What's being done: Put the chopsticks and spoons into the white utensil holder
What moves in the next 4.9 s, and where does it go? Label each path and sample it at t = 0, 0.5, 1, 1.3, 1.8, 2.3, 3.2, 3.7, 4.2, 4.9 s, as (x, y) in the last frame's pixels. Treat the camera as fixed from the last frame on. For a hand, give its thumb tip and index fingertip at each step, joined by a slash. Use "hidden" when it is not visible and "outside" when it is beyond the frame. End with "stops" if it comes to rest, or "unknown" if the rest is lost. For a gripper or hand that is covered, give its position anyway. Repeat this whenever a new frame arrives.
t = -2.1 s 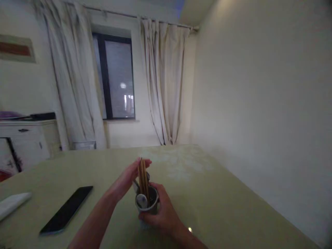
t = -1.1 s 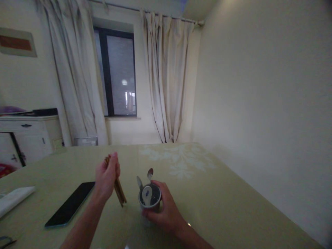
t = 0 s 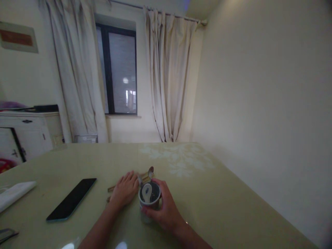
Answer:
white utensil holder: (150, 202) (150, 202) (150, 202) (150, 202) (150, 202) (155, 202) (156, 202) (156, 205) (164, 217) (164, 217)
bundle of wooden chopsticks: (129, 184) (126, 193) (122, 194) (128, 193) (131, 192) (136, 189) (139, 188) (145, 194) stops
long metal spoon: (151, 176) (151, 176) (151, 176) (151, 176) (151, 176) (151, 176) (151, 176) (164, 180) (186, 179) (159, 180)
left hand: (137, 182)/(138, 175) (139, 188)/(143, 181) (141, 190)/(146, 184) (125, 176)/(126, 177) (124, 175)/(129, 174) (141, 191)/(142, 188) (142, 190)/(141, 186) (149, 179)/(161, 186) (157, 186)/(167, 199) (153, 187)/(156, 182)
right hand: (143, 212)/(151, 181) (144, 211)/(151, 181) (144, 211)/(151, 182) (145, 211)/(152, 181) (144, 211)/(152, 183) (146, 216)/(157, 183) (147, 220)/(156, 182) (165, 179)/(161, 176) (194, 164)/(193, 166) (168, 178)/(168, 180)

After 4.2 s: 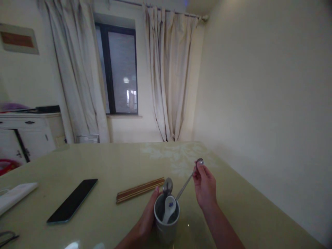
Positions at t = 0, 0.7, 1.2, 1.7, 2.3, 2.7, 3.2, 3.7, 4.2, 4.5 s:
long metal spoon: (189, 180) (162, 181) (139, 174) (142, 181) (145, 188) (139, 190) stops
short metal spoon: (167, 190) (167, 190) (167, 190) (166, 190) (179, 172) (162, 182) (147, 187) (152, 183) stops
white ceramic spoon: (169, 208) (169, 208) (169, 208) (169, 208) (169, 208) (169, 208) (169, 208) (170, 209) (171, 189) (166, 180)
left hand: (159, 187)/(170, 200) (154, 187)/(158, 182) (128, 183)/(137, 175) (135, 181)/(139, 182) (147, 188)/(148, 188) (149, 186)/(155, 178) (133, 182)/(137, 183) (151, 180)/(159, 181) (158, 187)/(171, 193) (155, 179)/(159, 183)
right hand: (196, 164)/(195, 165) (170, 178)/(170, 180) (177, 172)/(168, 178) (167, 182)/(168, 190) (190, 168)/(191, 170) (173, 176)/(170, 176) (175, 176)/(171, 181) (168, 200)/(170, 196) (180, 176)/(179, 176) (175, 173)/(177, 176)

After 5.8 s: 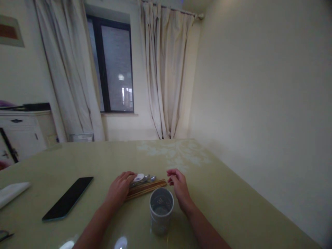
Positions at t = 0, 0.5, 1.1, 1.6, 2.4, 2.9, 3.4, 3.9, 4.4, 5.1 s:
bundle of wooden chopsticks: (142, 191) (146, 187) (143, 184) (144, 183) (145, 183) (145, 185) (147, 186) (143, 183) stops
wooden chopstick: hidden hidden hidden hidden hidden hidden hidden (149, 188) (146, 176) (181, 165)
left hand: (132, 181)/(139, 177) (145, 188)/(147, 178) (144, 185)/(144, 176) (142, 186)/(145, 185) (142, 187)/(141, 189) (141, 186)/(141, 189) (142, 186)/(142, 188) (145, 188)/(145, 191) (145, 179)/(146, 182) (140, 178)/(142, 180)
right hand: (170, 176)/(167, 173) (171, 177)/(168, 174) (170, 177)/(167, 175) (169, 177)/(166, 175) (168, 174)/(166, 176) (167, 175)/(167, 180) (164, 178)/(166, 185) (165, 177)/(168, 184) (164, 176)/(164, 184) (185, 161)/(183, 163)

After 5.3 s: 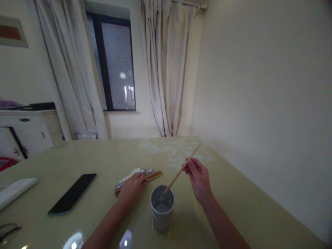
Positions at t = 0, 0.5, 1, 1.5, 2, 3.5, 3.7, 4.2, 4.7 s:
wooden chopstick: (181, 171) (171, 178) (165, 182) (163, 182) (163, 182) hidden hidden hidden hidden
wooden chopstick: hidden hidden (148, 175) (163, 176) (181, 170) hidden hidden hidden hidden
wooden chopstick: hidden hidden hidden hidden hidden (182, 165) (194, 162) hidden hidden
wooden chopstick: hidden hidden hidden hidden hidden hidden hidden (145, 183) (163, 176)
left hand: (146, 181)/(146, 183) (145, 183)/(145, 186) (148, 177)/(149, 177) (158, 179)/(161, 179) (142, 181)/(143, 184) (145, 175)/(148, 175) (140, 180)/(142, 181) (143, 183)/(143, 185) (159, 181)/(160, 183)
right hand: (189, 161)/(186, 161) (172, 172)/(171, 174) (168, 174)/(166, 178) (167, 172)/(165, 176) (186, 162)/(183, 162) (184, 160)/(182, 162) (198, 156)/(194, 155) (167, 177)/(165, 184) (167, 173)/(166, 176)

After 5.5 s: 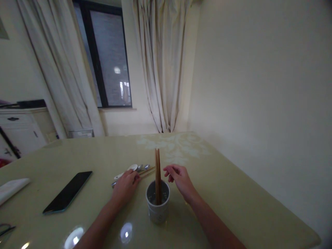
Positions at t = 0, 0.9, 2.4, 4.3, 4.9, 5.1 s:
wooden chopstick: (142, 177) (187, 157) hidden hidden hidden hidden
wooden chopstick: (142, 173) (142, 173) (170, 171) hidden hidden hidden
left hand: (138, 178)/(139, 180) (136, 176)/(138, 176) (133, 175)/(135, 173) (158, 175)/(157, 175) (159, 176)/(157, 175) (159, 176)/(154, 179)
right hand: (165, 166)/(163, 171) (193, 152)/(191, 152) (173, 162)/(169, 162) (158, 177)/(160, 180) stops

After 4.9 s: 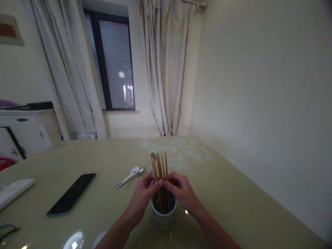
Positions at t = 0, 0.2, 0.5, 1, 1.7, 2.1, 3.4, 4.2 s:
long metal spoon: (151, 172) (151, 172) (153, 173) (152, 173) (162, 182) (183, 171) (174, 188) (174, 188)
short metal spoon: (131, 178) (131, 178) (131, 178) (131, 178) (131, 178) (131, 178) hidden (175, 178)
left hand: (163, 181)/(161, 179) (163, 180)/(157, 184) (162, 179)/(159, 185) (162, 181)/(160, 186) (154, 184)/(159, 178) (135, 170)/(138, 165) (157, 183)/(161, 182) (159, 183)/(161, 181)
right hand: (162, 182)/(164, 185) (163, 182)/(166, 186) (164, 182)/(167, 186) (163, 183)/(166, 186) (174, 185)/(169, 177) (198, 161)/(195, 162) (163, 177)/(165, 182) (178, 172)/(178, 165)

